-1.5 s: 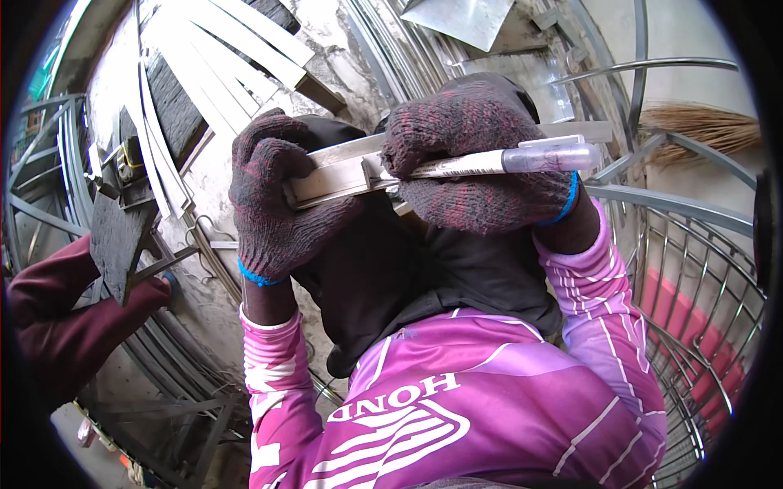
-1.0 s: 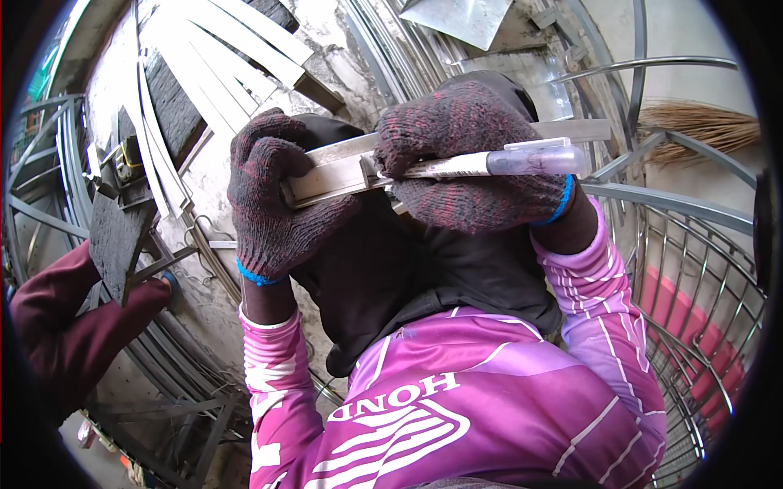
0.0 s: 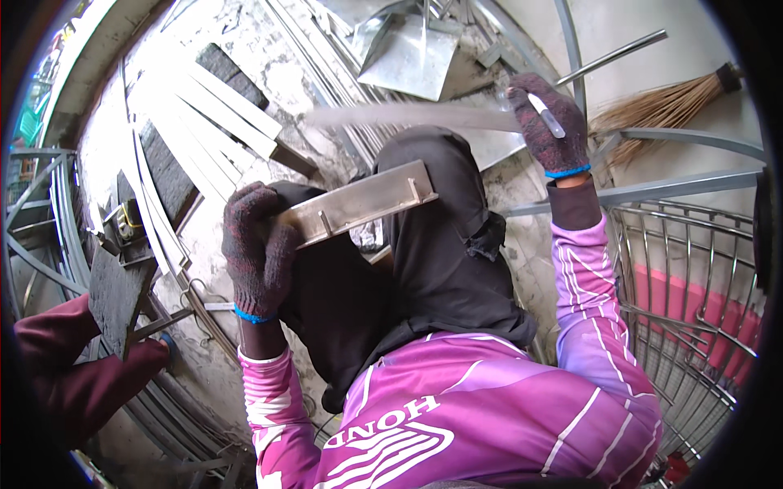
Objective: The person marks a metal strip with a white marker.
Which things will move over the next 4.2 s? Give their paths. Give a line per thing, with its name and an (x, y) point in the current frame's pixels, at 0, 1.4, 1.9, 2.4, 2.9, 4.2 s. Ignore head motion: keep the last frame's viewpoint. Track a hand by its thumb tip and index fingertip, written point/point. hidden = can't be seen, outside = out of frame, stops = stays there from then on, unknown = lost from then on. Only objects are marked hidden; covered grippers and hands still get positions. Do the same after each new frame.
white marker pen: (543, 114) (467, 180) (466, 173) (480, 103) (587, 136) (526, 166)
metal marking jig with pegs: (361, 203) (353, 215) (353, 206) (358, 234) (343, 224) (363, 207)
flat metal strip: (416, 116) (154, 206) stops
flat metal strip: hidden (179, 163) (177, 150) (110, 118) (400, 42) (399, 198)
left hand: (286, 233)/(271, 198) (175, 203)/(157, 200) (206, 187)/(183, 171) (297, 205)/(274, 177) (330, 260)/(276, 198) (333, 245)/(290, 223)
right hand: (513, 92)/(513, 84) (414, 158)/(404, 141) (417, 149)/(411, 133) (389, 97)/(373, 21) (529, 103)/(519, 69) (477, 195)/(491, 123)

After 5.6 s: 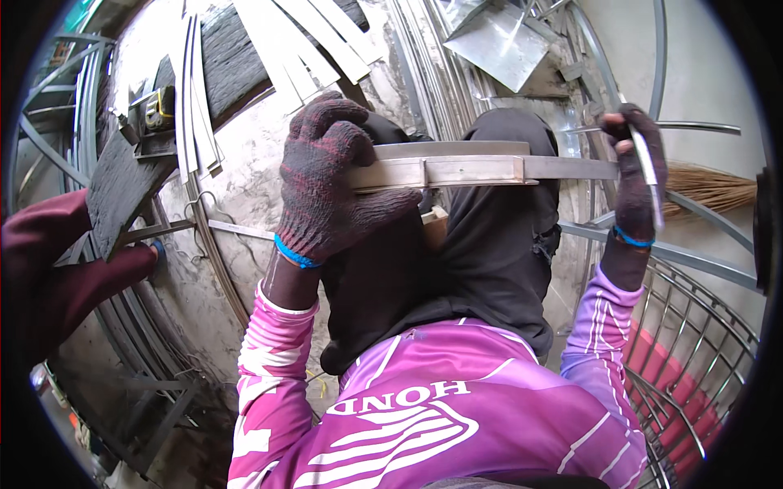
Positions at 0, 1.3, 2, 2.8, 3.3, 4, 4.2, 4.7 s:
white marker pen: (645, 163) (460, 167) (457, 170) (543, 173) (534, 177) (577, 158) (611, 156) (600, 177)
metal marking jig with pegs: (438, 166) (367, 185) (365, 184) (413, 172) (409, 172) (435, 167) stops
flat metal strip: (483, 169) (575, 171) (574, 172) (435, 173) (429, 174) (466, 173) (471, 168) (462, 168)
left hand: (406, 188)/(364, 156) (406, 194)/(380, 140) (407, 194)/(379, 139) (400, 194)/(364, 162) (399, 197)/(366, 159) (395, 193)/(362, 159) (386, 188)/(353, 157) (387, 187)/(354, 156)
right hand: (619, 132)/(624, 105) (394, 201)/(373, 155) (386, 205)/(372, 163) (471, 197)/(472, 163) (465, 188)/(473, 164) (514, 161)/(517, 127) (555, 155)/(554, 139) (548, 181)/(551, 161)

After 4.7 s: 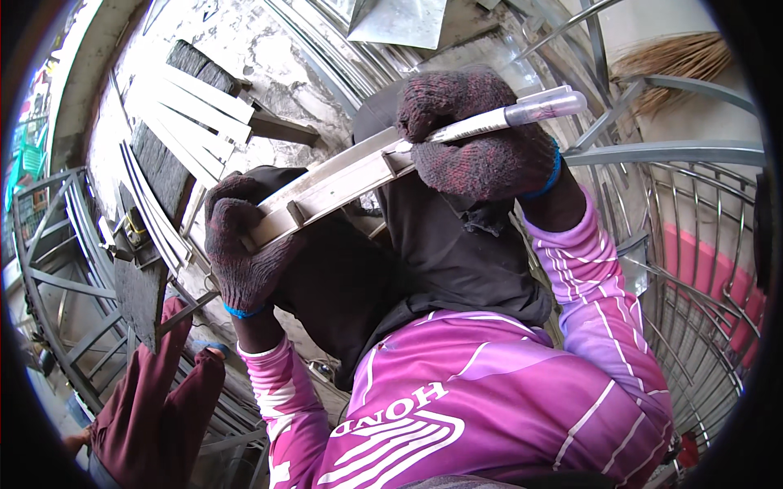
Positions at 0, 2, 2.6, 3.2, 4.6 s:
white marker pen: (492, 121) hidden (497, 120) (576, 113) (540, 133)
metal marking jig with pegs: (330, 186) (265, 232) (265, 232) (265, 232) (329, 184)
flat metal strip: (365, 175) hidden (161, 95) (383, 120) (373, 164)
left hand: (302, 227)/(258, 218) outside (262, 94)/(313, 41) (284, 244)/(208, 211) (299, 229)/(251, 216)

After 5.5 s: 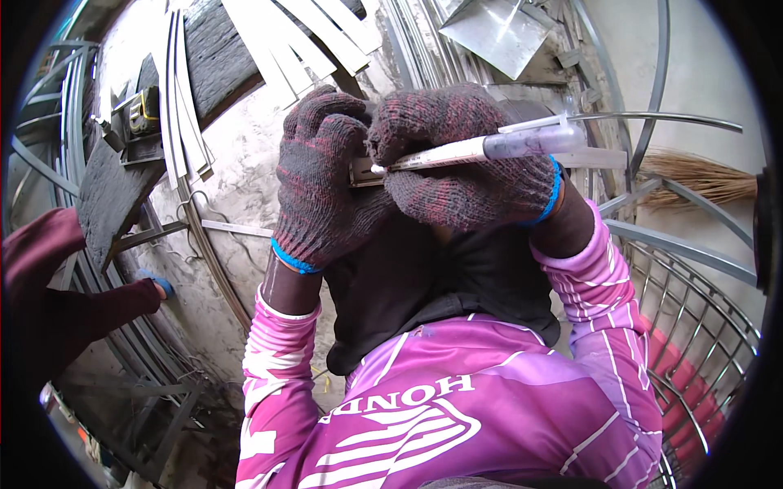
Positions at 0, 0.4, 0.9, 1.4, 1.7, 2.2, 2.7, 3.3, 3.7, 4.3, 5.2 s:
white marker pen: (477, 149) (474, 164) (467, 168) (569, 131) (572, 154) (545, 176) (542, 177) (608, 141) (624, 134) (691, 165) (569, 168)
metal marking jig with pegs: (365, 174) (363, 180) (364, 181) (421, 158) (424, 157) (402, 161) (400, 162) (429, 154) (430, 143) (447, 159) (475, 142)
flat metal strip: (593, 158) (590, 157) (586, 155) (449, 159) (447, 158) (589, 155) (590, 154) (499, 149) (525, 85) (415, 18) (179, 72)
left hand: (395, 176)/(364, 135) (392, 178)/(373, 117) (398, 181)/(378, 122) (400, 178)/(367, 140) (397, 177)/(360, 141) (396, 180)/(357, 141) (396, 181)/(357, 142) (385, 178)/(350, 141) (359, 162)/(333, 99) (296, 108)/(276, 64) (194, 112)/(183, 109)
right hand: (395, 191)/(379, 155) (394, 195)/(380, 161) (393, 191)/(382, 164) (476, 155)/(472, 116) (488, 178)/(478, 141) (472, 186)/(466, 154) (470, 183)/(469, 154) (556, 116)/(558, 91) (603, 104)/(603, 91) (666, 72)/(681, 53) (528, 166)/(537, 123)

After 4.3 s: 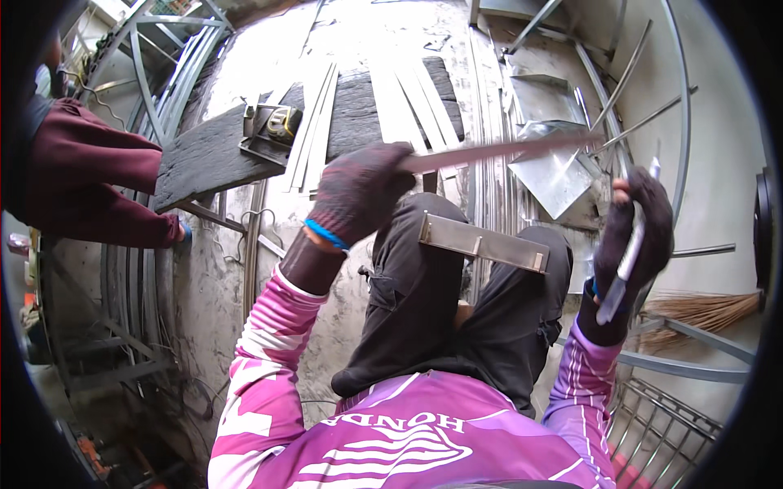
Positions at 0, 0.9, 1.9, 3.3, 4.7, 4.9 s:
white marker pen: (631, 248) (561, 269) (569, 267) (599, 256) (621, 287) (617, 292)
metal marking jig with pegs: (482, 243) (502, 237) (504, 236) (484, 226) (511, 237) (510, 237)
flat metal strip: (489, 152) (319, 111) (340, 122) stops
flat metal strip: (384, 116) (384, 116) (386, 106) (565, 99) (525, 232) (521, 239)
left hand: (405, 180)/(406, 148) (318, 146)/(309, 139) (405, 144)/(390, 129) (568, 200)/(570, 191) (456, 249)/(468, 171) (459, 248)/(470, 186)
right hand: (618, 191)/(628, 177) (534, 264)/(545, 234) (537, 260)/(551, 229) (569, 213)/(579, 190) (605, 263)/(605, 249) (599, 268)/(599, 253)

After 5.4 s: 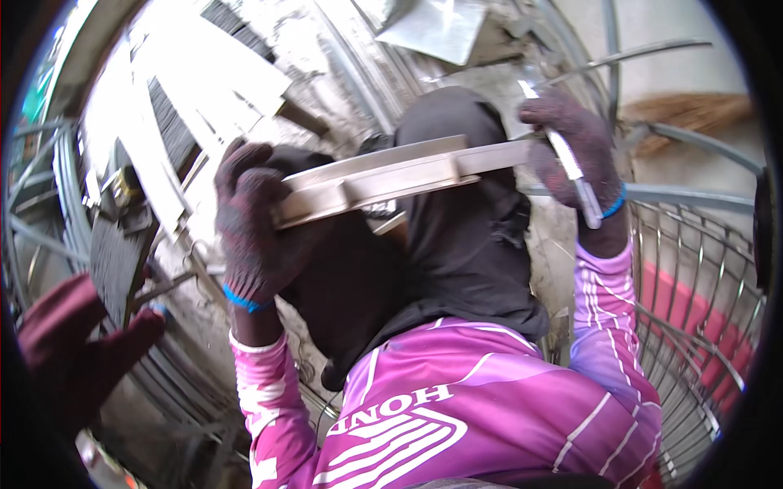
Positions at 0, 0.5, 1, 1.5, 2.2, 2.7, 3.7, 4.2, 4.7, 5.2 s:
white marker pen: (563, 153) (502, 205) (523, 170) (433, 149) (390, 176) (387, 181) (482, 142) (464, 147) (575, 103) (558, 126)
metal marking jig with pegs: (373, 180) (394, 178) (369, 174) (325, 203) (308, 225) (307, 226) (349, 187) (346, 190) (389, 165) (390, 163)
flat metal strip: (416, 175) (427, 175) (421, 155) (354, 187) (537, 125) (532, 128) (378, 180) (368, 181) (424, 153) (404, 154)
left hand: (324, 210)/(281, 187) (322, 207)/(280, 191) (338, 207)/(296, 183) (340, 209)/(298, 190) (343, 213)/(304, 186) (349, 212)/(300, 185) (330, 211)/(292, 192) (330, 214)/(290, 193) (322, 212)/(283, 193) (316, 213)/(278, 198)
right hand: (542, 146)/(526, 113) (465, 198)/(464, 154) (483, 162)/(472, 118) (352, 189)/(327, 157) (337, 229)/(317, 192) (332, 228)/(313, 196) (404, 191)/(391, 153) (398, 194)/(376, 152) (498, 118)/(493, 78) (506, 154)/(496, 121)

